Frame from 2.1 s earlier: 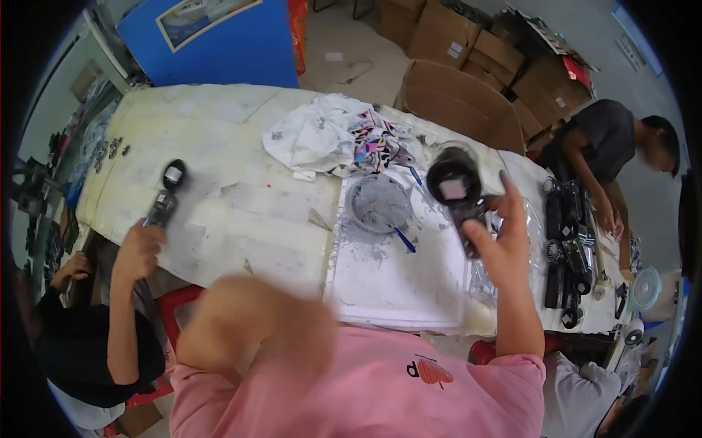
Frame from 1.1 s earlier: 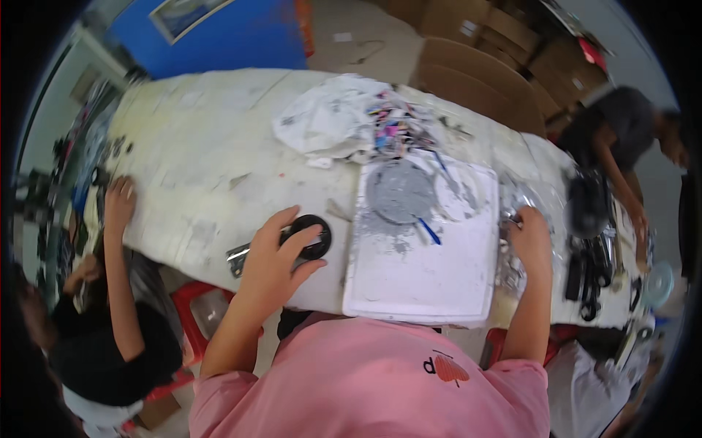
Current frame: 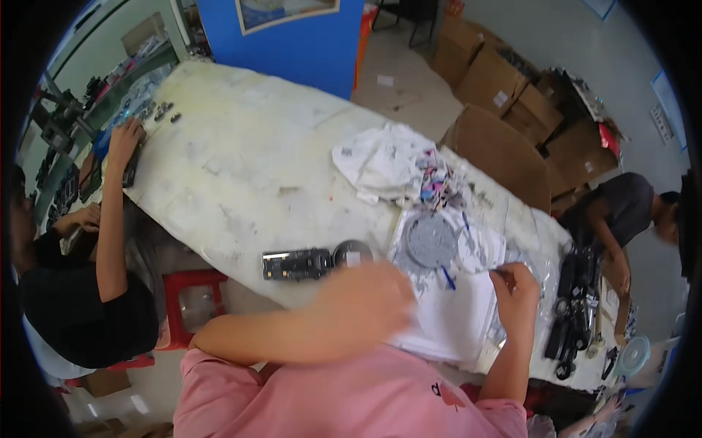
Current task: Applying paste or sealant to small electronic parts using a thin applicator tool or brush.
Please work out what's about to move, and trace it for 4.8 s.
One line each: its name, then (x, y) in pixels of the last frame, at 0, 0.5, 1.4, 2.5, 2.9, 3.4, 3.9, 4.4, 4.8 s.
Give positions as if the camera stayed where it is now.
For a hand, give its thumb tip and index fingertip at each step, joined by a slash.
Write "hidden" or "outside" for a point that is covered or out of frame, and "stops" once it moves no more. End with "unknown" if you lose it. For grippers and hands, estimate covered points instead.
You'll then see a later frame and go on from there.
black handheld fan housing: (321, 262) (325, 259) (339, 267) stops
blue-handled spatula: (446, 274) (446, 274) (446, 274) (446, 274) (438, 276) (437, 287) (386, 281) (438, 273) (447, 276)
small square metal plate: (493, 270) (393, 268) (360, 282) (344, 268) (348, 264) (348, 266) (352, 266) (368, 263) (369, 262)
left hand: (389, 333)/(397, 315) (346, 288)/(357, 243) (350, 295)/(354, 278) (347, 281)/(351, 274) (347, 274)/(349, 266) (340, 278)/(347, 266) (344, 278)/(334, 257) (361, 272)/(368, 255) (361, 282)/(372, 266)
right hand: (493, 277)/(498, 273) (403, 276)/(404, 266) (370, 277)/(370, 270) (445, 292)/(455, 276) (441, 290)/(443, 292) (440, 297)/(442, 291) (394, 293)/(395, 286) (442, 287)/(445, 280) (452, 290)/(454, 283)

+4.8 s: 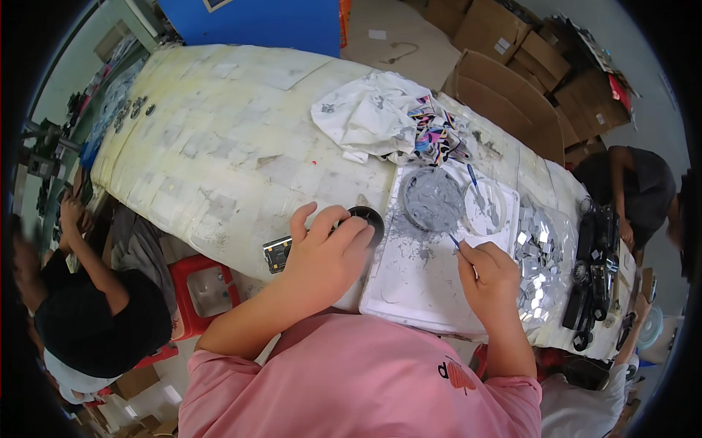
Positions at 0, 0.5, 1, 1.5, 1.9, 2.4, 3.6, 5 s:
black handheld fan housing: (326, 241) (321, 243) (323, 243) (250, 182) (143, 138) (143, 138) (143, 138) hidden
black handheld fan housing: hidden hidden hidden hidden (605, 262) (607, 252) (312, 240) (312, 240)
blue-handled spatula: (454, 241) (447, 251) (382, 248) (448, 232) (448, 232) (448, 232) hidden (459, 236)
small square metal plate: (364, 231) (365, 228) (363, 229) (244, 162) (247, 157) hidden hidden hidden
left hand: (357, 253)/(367, 236) (352, 272)/(356, 229) (333, 261)/(325, 222) (237, 201)/(224, 175) (231, 190)/(214, 164) (359, 252)/(377, 230) (329, 249)/(333, 231) (325, 250)/(331, 230)
right hand: (461, 256)/(463, 249) (453, 264)/(453, 254) (399, 270)/(395, 263) (479, 240)/(487, 220) (586, 274)/(603, 259) (596, 276)/(623, 267) (434, 241)/(432, 233) (462, 248)/(466, 236)

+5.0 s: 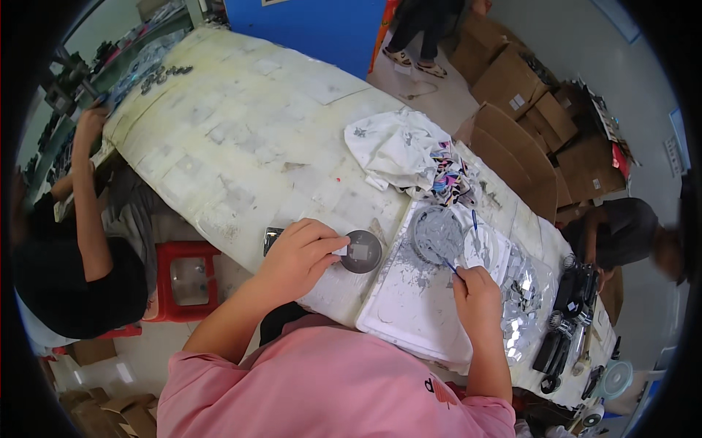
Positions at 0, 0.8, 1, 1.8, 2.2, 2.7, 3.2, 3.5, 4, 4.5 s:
blue-handled spatula: (453, 269) (458, 278) (456, 274) (449, 272) (449, 280) (387, 263) (402, 266) (373, 266) (433, 265) (451, 270)
small square metal plate: (341, 249) (346, 247) (346, 245) (342, 247) (341, 249) (346, 248) (346, 247) (349, 250) (365, 250) hidden
left hand: (334, 261)/(345, 243) (341, 260)/(346, 246) (341, 258)/(347, 243) (332, 257)/(343, 242) (332, 261)/(340, 244) (340, 259)/(331, 241) (334, 259)/(342, 242) (331, 261)/(326, 245) (358, 258)/(362, 242) (356, 267)/(364, 254)
right hand: (455, 281)/(460, 270) (463, 291)/(462, 286) (461, 289)/(461, 283) (454, 286)/(454, 281) (454, 293)/(454, 287) (396, 281)/(395, 273) (410, 280)/(409, 272) (389, 287)/(386, 277) (437, 284)/(439, 274) (458, 285)/(460, 277)

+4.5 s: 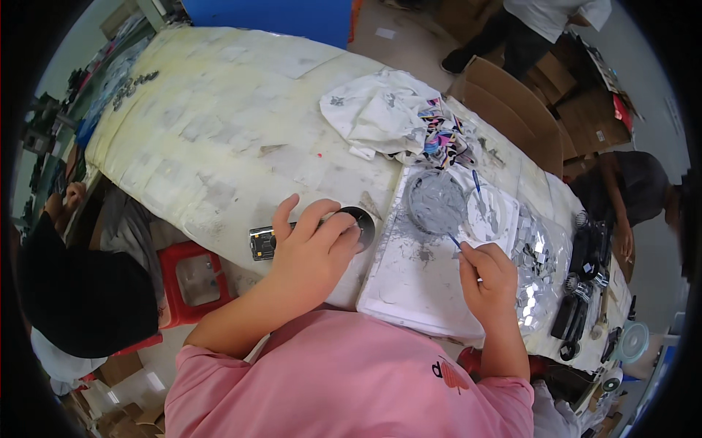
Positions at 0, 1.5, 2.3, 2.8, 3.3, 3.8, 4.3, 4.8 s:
black handheld fan housing: (315, 237) (316, 237) (110, 118) stops
blue-handled spatula: (455, 242) (423, 243) (447, 225) (447, 229) (450, 223) (446, 233) stops
left hand: (349, 250)/(355, 236) (328, 258)/(317, 214) (165, 75)/(171, 63) (224, 207)/(218, 198) (188, 168)/(187, 173) (124, 145)/(128, 140) (142, 137)/(147, 129) (171, 164)/(178, 155)
right hand: (464, 258)/(465, 250) (433, 266)/(430, 258) (446, 239)/(445, 233) (448, 239)/(446, 232) (449, 233)/(448, 223) (434, 247)/(436, 225) (577, 234)/(587, 235) (579, 250)/(596, 253)

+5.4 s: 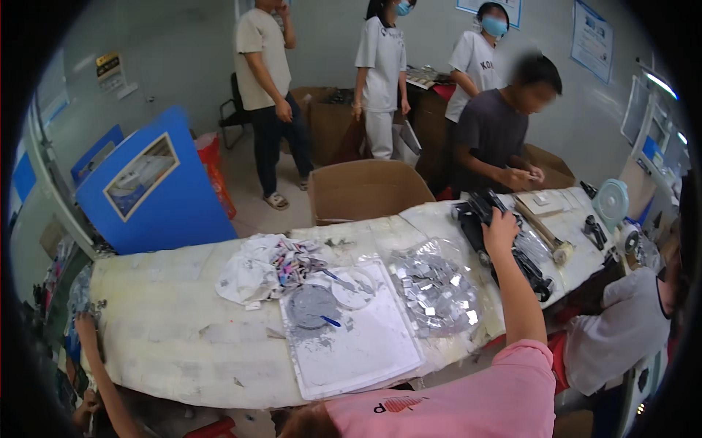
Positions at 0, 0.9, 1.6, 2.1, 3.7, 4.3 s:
black handheld fan housing: (495, 208) (365, 182) (282, 273) (273, 375) (246, 364) (249, 360)
left hand: outside (491, 356)/(486, 331) (379, 386)/(379, 363) (289, 398)/(267, 351) (275, 373)/(267, 350) (273, 360)/(262, 343)
right hand: (484, 227)/(494, 209) (365, 191)/(376, 174) (302, 277)/(303, 266) (264, 353)/(271, 375) (396, 334)/(388, 331) (421, 280)/(423, 277)

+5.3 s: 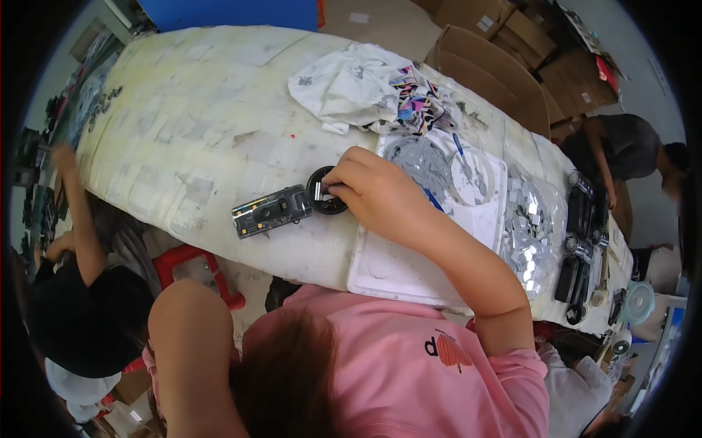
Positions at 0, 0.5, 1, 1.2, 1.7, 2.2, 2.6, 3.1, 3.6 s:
blue-handled spatula: (431, 198) (431, 198) (431, 198) (431, 198) (431, 198) (443, 195) (442, 228) (430, 134) (364, 88)
right hand: (337, 193)/(332, 184) (340, 194)/(331, 185) (353, 199)/(342, 184) (369, 199)/(358, 174) (441, 224)/(448, 205) (451, 214)/(455, 209) (448, 254)/(449, 247) (433, 149)/(436, 143) (368, 115)/(375, 118)

